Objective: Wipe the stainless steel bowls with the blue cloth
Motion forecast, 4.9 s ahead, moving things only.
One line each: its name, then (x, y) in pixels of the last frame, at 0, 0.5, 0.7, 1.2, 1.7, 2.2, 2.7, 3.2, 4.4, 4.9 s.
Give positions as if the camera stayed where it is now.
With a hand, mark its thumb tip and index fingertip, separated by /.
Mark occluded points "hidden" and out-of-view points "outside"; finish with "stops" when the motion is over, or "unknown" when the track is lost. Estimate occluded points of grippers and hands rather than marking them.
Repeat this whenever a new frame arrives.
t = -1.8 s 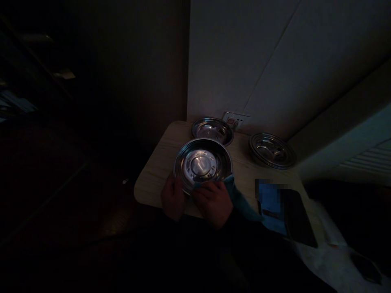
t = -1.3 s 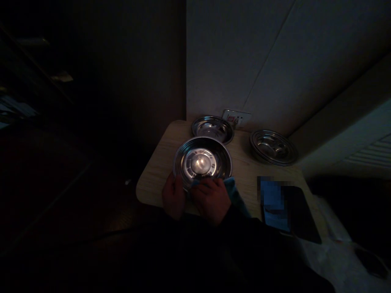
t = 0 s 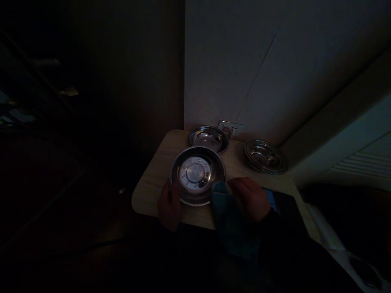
stainless steel bowl: (197, 175) (197, 175) (196, 175) (196, 177) (200, 176) (200, 172) (201, 177) (201, 176) (209, 190) (210, 193)
blue cloth: (231, 218) (230, 219) (227, 212) (248, 179) (213, 188) (209, 186) (213, 185) (194, 173) (234, 183) (233, 187)
left hand: (175, 184)/(174, 175) (174, 183)/(173, 176) (174, 182)/(174, 175) (173, 184)/(174, 176) (176, 182)/(175, 177) (179, 185)/(177, 182) (180, 186)/(175, 179) (182, 188)/(177, 178) (185, 179)/(187, 174) (185, 177)/(190, 173)
right hand: (233, 186)/(227, 183) (226, 217)/(216, 207) (225, 229)/(216, 212) (254, 187)/(250, 179) (211, 206)/(205, 198) (201, 202)/(197, 196) (213, 206)/(209, 199) (192, 190)/(184, 185) (213, 192)/(212, 195) (208, 196)/(210, 201)

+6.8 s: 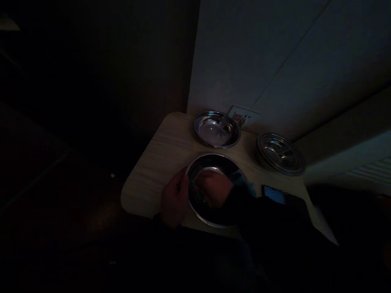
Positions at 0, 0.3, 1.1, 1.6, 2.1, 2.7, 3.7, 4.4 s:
blue cloth: (247, 188) (246, 192) (240, 184) (239, 177) (238, 173) (235, 184) (249, 183) (253, 189)
right hand: (200, 189)/(200, 191) (200, 189)/(198, 190) (199, 189)/(199, 191) (200, 182)/(199, 183) (203, 180)/(202, 181) (203, 195)/(202, 196) (218, 202)/(220, 206) (213, 199)/(211, 201)

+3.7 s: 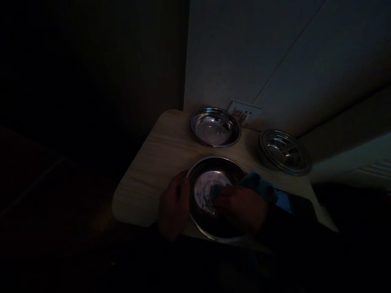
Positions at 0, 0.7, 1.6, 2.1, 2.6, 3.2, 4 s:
blue cloth: (252, 186) (256, 192) (258, 198) (250, 197) (252, 191) (246, 188) (242, 190)
right hand: (218, 207)/(221, 211) (212, 203)/(211, 205) (210, 203)/(209, 205) (206, 206)/(204, 210) (203, 196)/(204, 200) (202, 194)/(201, 195) (198, 187)/(198, 188)

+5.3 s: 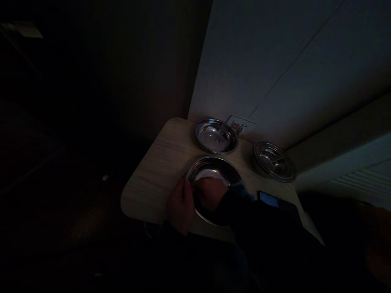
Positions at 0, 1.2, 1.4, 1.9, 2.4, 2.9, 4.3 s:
stainless steel bowl: (214, 190) (216, 189) (214, 188) (216, 190) (218, 193) stops
blue cloth: (237, 187) (246, 188) (242, 184) (244, 189) (240, 188) (250, 196) (238, 196)
right hand: (196, 184)/(196, 186) (205, 186)/(205, 188) (203, 183)/(201, 184) (202, 192)/(200, 193) (201, 193)/(200, 196) (205, 198)/(202, 198) (214, 200)/(208, 200)

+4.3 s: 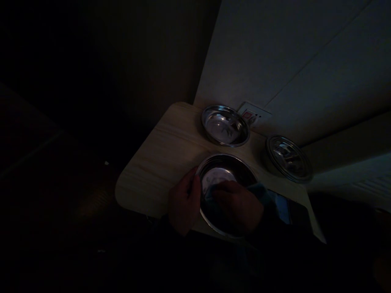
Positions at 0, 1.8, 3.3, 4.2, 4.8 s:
blue cloth: (246, 195) (287, 178) (241, 189) (239, 197) (237, 202)
right hand: (218, 197)/(212, 196) (324, 221)/(281, 184) (221, 205)/(212, 202) unknown

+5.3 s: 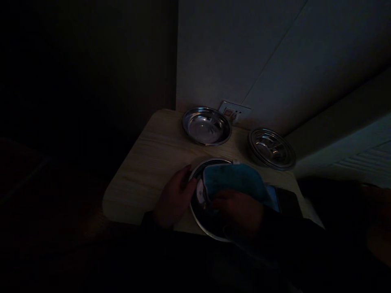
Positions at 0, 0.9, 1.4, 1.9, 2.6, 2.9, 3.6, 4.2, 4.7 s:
stainless steel bowl: (219, 199) (216, 192) (217, 194) (215, 186) (215, 187) (216, 184) (218, 187) (213, 187) (213, 185)
blue cloth: (235, 186) (230, 186) (231, 185) (230, 177) (232, 179) (229, 174) (237, 182) (235, 185) (234, 186)
left hand: (192, 180)/(192, 167) (190, 179)/(195, 176) (191, 181)/(197, 177) (192, 183)/(196, 176) (191, 183)/(194, 177) (192, 184)/(195, 177) (194, 189)/(188, 182) (189, 177)/(194, 174) (187, 178)/(192, 179)
right hand: (220, 211)/(212, 212) (205, 188)/(203, 187) (208, 189)/(205, 187) (204, 176)/(204, 174) (204, 187)/(200, 184) (202, 173)/(201, 170) (217, 173)/(212, 171) (209, 192)/(206, 191) (211, 192)/(207, 190)

